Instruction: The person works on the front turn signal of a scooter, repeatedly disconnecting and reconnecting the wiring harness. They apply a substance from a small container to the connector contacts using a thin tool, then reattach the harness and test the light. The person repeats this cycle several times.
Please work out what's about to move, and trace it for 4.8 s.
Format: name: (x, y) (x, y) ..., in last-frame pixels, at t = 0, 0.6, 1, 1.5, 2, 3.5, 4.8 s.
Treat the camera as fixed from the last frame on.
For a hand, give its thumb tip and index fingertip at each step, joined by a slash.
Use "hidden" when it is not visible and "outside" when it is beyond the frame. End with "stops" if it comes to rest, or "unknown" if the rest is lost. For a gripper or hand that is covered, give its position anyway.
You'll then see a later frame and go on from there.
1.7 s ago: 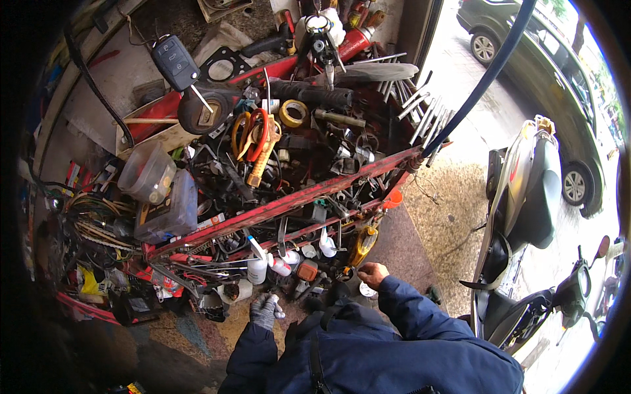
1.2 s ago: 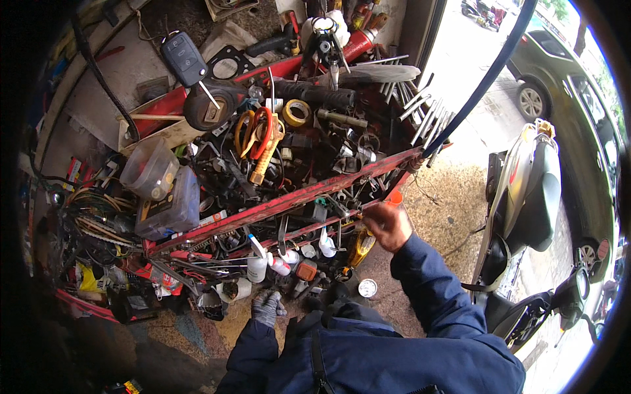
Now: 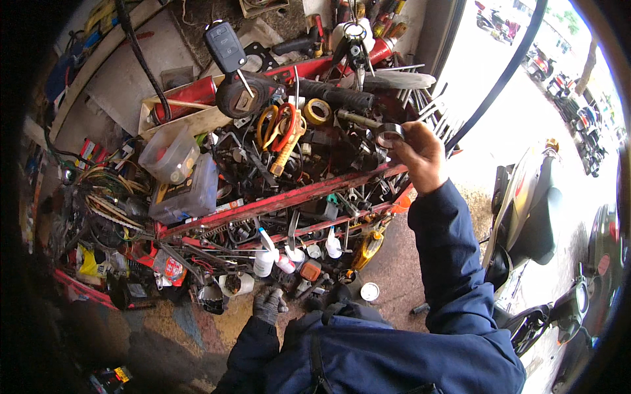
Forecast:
roll of black tape: (389, 135) (317, 275) (308, 291) (289, 308) (283, 304) (288, 283) (286, 299)
left hand: (279, 290)/(279, 292) (311, 285)/(311, 277) (297, 300)/(293, 287) (265, 321)/(274, 309) (263, 320)/(273, 310) (294, 298)/(293, 282) (276, 317)/(278, 303)
right hand: (395, 142)/(398, 131) (317, 285)/(312, 272) (311, 308)/(302, 287) (290, 326)/(279, 315) (288, 320)/(280, 311) (316, 291)/(313, 286) (298, 317)/(298, 311)

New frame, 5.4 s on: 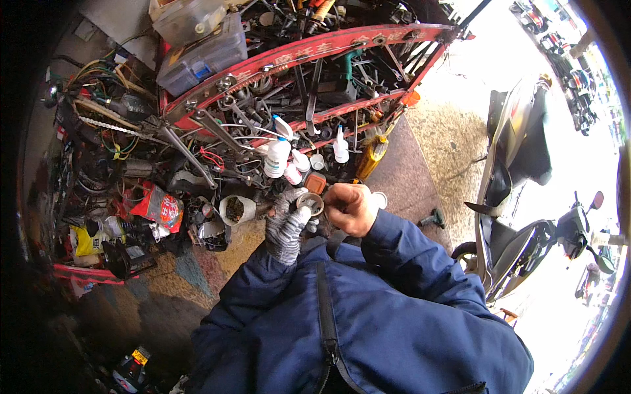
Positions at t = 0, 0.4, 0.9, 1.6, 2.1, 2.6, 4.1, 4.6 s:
roll of black tape: (310, 205) (301, 202) (287, 214) (281, 228) (277, 232) (273, 234) hidden hidden
thin metal pick tool: hidden hidden hidden hidden hidden hidden (505, 300) (503, 338)
left hand: (304, 210)/(304, 194) (293, 210)/(299, 194) (279, 220)/(281, 203) (276, 233)/(279, 222) (273, 237)/(276, 228) (272, 239)/(274, 233) (497, 297)/(496, 296) (505, 327)/(504, 326)
right hand: (332, 212)/(332, 207) (320, 211)/(316, 204) (330, 142)/(332, 142) (325, 108)/(326, 111) (305, 104)/(307, 102) (294, 112)/(296, 112) (513, 302)/(513, 301) (503, 339)/(504, 338)

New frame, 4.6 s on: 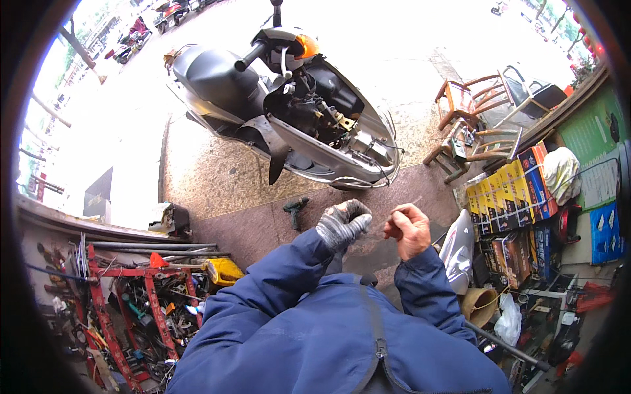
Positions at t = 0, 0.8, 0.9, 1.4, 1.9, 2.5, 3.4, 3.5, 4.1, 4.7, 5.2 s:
thin metal pick tool: (394, 215) (404, 125) (405, 120) (414, 113) (396, 108) (362, 100) (337, 80) (338, 80) (346, 89) (341, 91) (339, 94)
black and silver ignition switch with wiring: hidden hidden hidden (320, 124) (331, 130) (338, 120) (322, 127) (321, 129) (338, 107) stops
left hand: (367, 219)/(368, 217) (321, 119)/(307, 128) (318, 121)/(304, 129) (318, 114)/(305, 119) (326, 121)/(311, 121) (324, 113)/(322, 114) (318, 117)/(319, 114) (317, 117)/(319, 115) (330, 103)/(323, 102) (327, 100)/(325, 98) (326, 98)/(326, 96)
right hand: (396, 215)/(395, 213) (410, 123)/(409, 123) (410, 115)/(409, 115) (417, 105)/(416, 105) (402, 99)/(401, 100) (368, 92)/(368, 89) (340, 82)/(338, 81) (340, 81)/(337, 80) (351, 91)/(348, 89) (347, 94)/(343, 91) (345, 96)/(342, 93)

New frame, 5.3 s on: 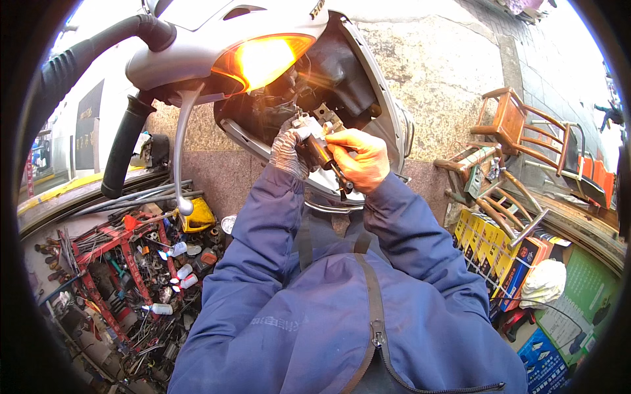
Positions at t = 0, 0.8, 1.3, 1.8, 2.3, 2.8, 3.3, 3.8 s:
thin metal pick tool: (325, 139) (325, 146) (321, 145) (317, 151) (315, 143) (316, 149) (326, 166) hidden
black and silver ignition switch with wiring: (314, 146) (315, 153) (312, 153) (311, 158) stops
left hand: (305, 131)/(308, 123) (312, 138)/(307, 124) (308, 145)/(302, 125) (309, 153)/(303, 133) (306, 157)/(300, 136) (300, 154)/(297, 139) (301, 152)/(296, 138) (307, 149)/(293, 134)
right hand: (334, 147)/(329, 141) (324, 148)/(320, 140) (320, 148)/(317, 140) (318, 155)/(316, 146) (317, 151)/(317, 141) (316, 157)/(319, 145) (329, 169)/(331, 170) (314, 146)/(318, 144)

